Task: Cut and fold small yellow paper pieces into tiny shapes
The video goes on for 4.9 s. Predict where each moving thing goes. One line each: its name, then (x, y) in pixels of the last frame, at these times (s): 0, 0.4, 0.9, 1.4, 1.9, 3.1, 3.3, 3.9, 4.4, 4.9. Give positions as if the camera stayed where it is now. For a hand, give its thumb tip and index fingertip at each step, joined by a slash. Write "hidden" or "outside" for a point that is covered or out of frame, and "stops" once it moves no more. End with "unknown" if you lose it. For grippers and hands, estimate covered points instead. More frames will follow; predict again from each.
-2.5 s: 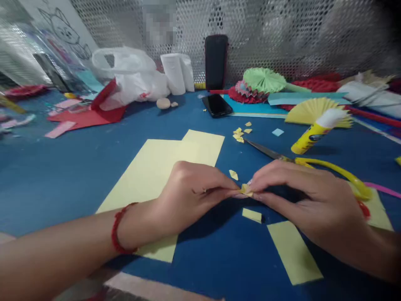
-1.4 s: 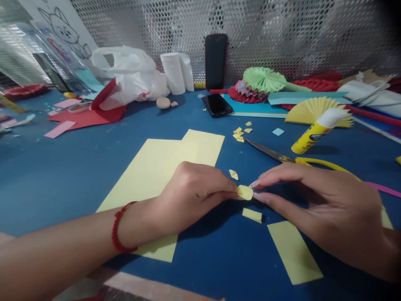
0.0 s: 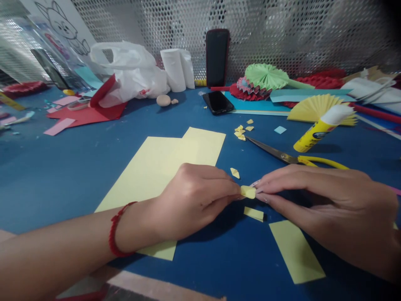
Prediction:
small yellow paper piece: (248, 192) (247, 193) (247, 195) (249, 189) (252, 179) (252, 180) (252, 182) (251, 182) (251, 179) (252, 177)
left hand: (237, 190)/(241, 202) (229, 189)/(240, 199) (229, 188)/(242, 198) (240, 190)/(245, 195) (240, 179)/(252, 186) (249, 178)/(248, 187) (252, 182)/(249, 189) (245, 179)/(248, 189) (245, 177)/(248, 186) (237, 176)/(245, 186)
right hand: (262, 182)/(264, 195) (260, 185)/(257, 198) (260, 182)/(260, 193) (265, 177)/(265, 183) (262, 177)/(260, 186) (251, 184)/(261, 191) (254, 185)/(262, 195) (255, 186)/(260, 195) (257, 181)/(260, 190) (260, 179)/(257, 184)

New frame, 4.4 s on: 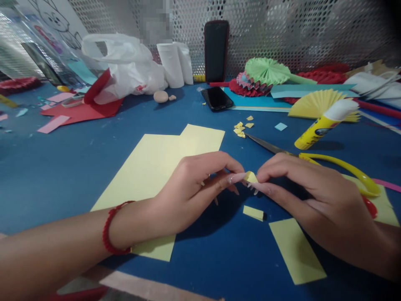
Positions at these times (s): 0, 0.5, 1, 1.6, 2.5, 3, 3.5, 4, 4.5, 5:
small yellow paper piece: (251, 177) (251, 176) (251, 177) (250, 180) (249, 190) (247, 196) (249, 200) (248, 197) (246, 197) (244, 196)
left hand: (244, 176)/(247, 185) (236, 174)/(244, 185) (235, 177)/(244, 187) (232, 177)/(243, 186) (262, 217)/(250, 195) (255, 209)/(246, 202) (254, 209)/(253, 211) (248, 202)/(249, 204) (259, 194)/(247, 208) (276, 218)/(240, 213)
right hand: (256, 179)/(260, 189) (260, 178)/(257, 183) (262, 178)/(258, 180) (259, 179)/(256, 187) (264, 187)/(264, 189) (258, 191)/(266, 188) (252, 201)/(275, 183) (252, 196)/(277, 187) (249, 191)/(273, 180) (245, 203)/(266, 177)

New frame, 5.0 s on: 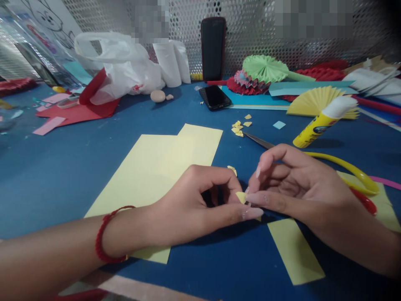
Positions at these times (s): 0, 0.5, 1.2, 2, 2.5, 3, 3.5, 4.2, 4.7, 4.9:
small yellow paper piece: (241, 197) (237, 205) (237, 204) (239, 196) (244, 204) hidden hidden hidden hidden hidden
small yellow paper piece: (232, 170) (232, 170) (232, 170) (232, 170) (232, 170) (232, 170) (232, 170) (230, 181) (236, 195) (237, 198)
left hand: (274, 220)/(238, 214) (258, 225)/(235, 226) (253, 223)/(233, 228) (256, 213)/(231, 218) (254, 215)/(236, 220) (266, 235)/(245, 226) (230, 152)/(216, 168) (246, 185)/(227, 181) (258, 211)/(237, 208) (259, 217)/(233, 216)
right hand: (243, 204)/(264, 177) (242, 202)/(257, 184) (243, 200)/(260, 190) (243, 193)/(266, 179) (240, 193)/(245, 202) (243, 195)/(259, 220) (244, 95)/(256, 101) (240, 174)/(241, 182) (236, 192)/(249, 197) (237, 195)/(250, 194)

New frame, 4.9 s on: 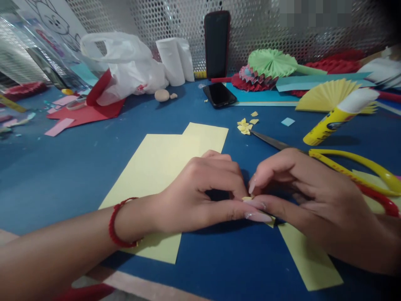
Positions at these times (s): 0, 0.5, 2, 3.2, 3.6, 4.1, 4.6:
small yellow paper piece: (247, 199) (248, 204) (249, 220) (245, 175) (243, 179) (247, 191) (245, 177)
left hand: (271, 219)/(242, 217) (261, 225)/(254, 228) (272, 260)/(260, 250) (243, 175)/(250, 188) (245, 179)/(247, 195) (264, 202)/(239, 216) (259, 173)/(242, 204)
right hand: (247, 196)/(261, 194) (256, 197)/(249, 196) (260, 223)/(278, 240) (273, 176)/(266, 179) (261, 177)/(254, 176) (254, 179)/(275, 186) (261, 178)/(260, 179)

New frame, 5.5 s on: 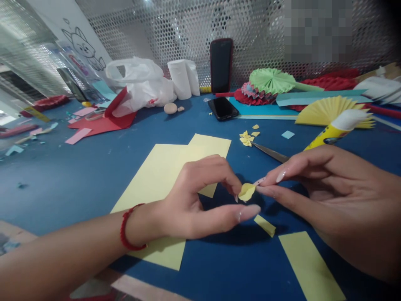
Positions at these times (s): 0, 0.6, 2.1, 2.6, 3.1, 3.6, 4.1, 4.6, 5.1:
left hand: (262, 213)/(243, 206) (258, 208)/(238, 199) (249, 197)/(236, 199) (251, 197)/(237, 199) (250, 196)/(238, 199) (252, 199)/(239, 201) (254, 203)/(240, 205) (250, 200)/(239, 199) (256, 210)/(240, 206)
right hand: (258, 182)/(280, 180) (259, 182)/(283, 184) (263, 182)/(255, 192) (261, 182)/(255, 192) (254, 191)/(250, 200) (256, 189)/(255, 199) (258, 189)/(254, 206) (263, 182)/(270, 187) (267, 189)/(289, 202)

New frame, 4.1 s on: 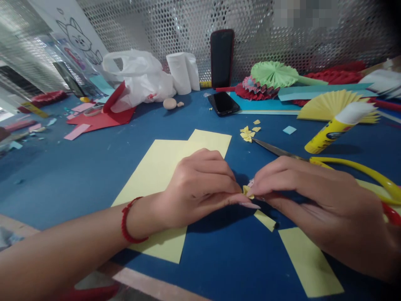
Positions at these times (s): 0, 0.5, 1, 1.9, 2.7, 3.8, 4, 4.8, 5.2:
small yellow paper piece: (248, 191) (247, 188) (248, 195) (250, 200) (249, 199) (248, 194) (247, 194) (245, 192) (241, 192)
left hand: (253, 199)/(239, 201) (249, 196)/(238, 195) (255, 206)/(239, 201) (256, 209)/(245, 199) (251, 206)/(244, 203) (251, 202)/(242, 199) (249, 201)/(242, 199) (254, 197)/(238, 198) (254, 202)/(234, 200)
right hand: (258, 185)/(253, 201) (262, 178)/(269, 183) (267, 185)/(289, 198) (259, 192)/(294, 200) (256, 192)/(294, 210) (265, 194)/(252, 200) (266, 197)/(253, 205) (261, 193)/(253, 200) (260, 194)/(247, 198)

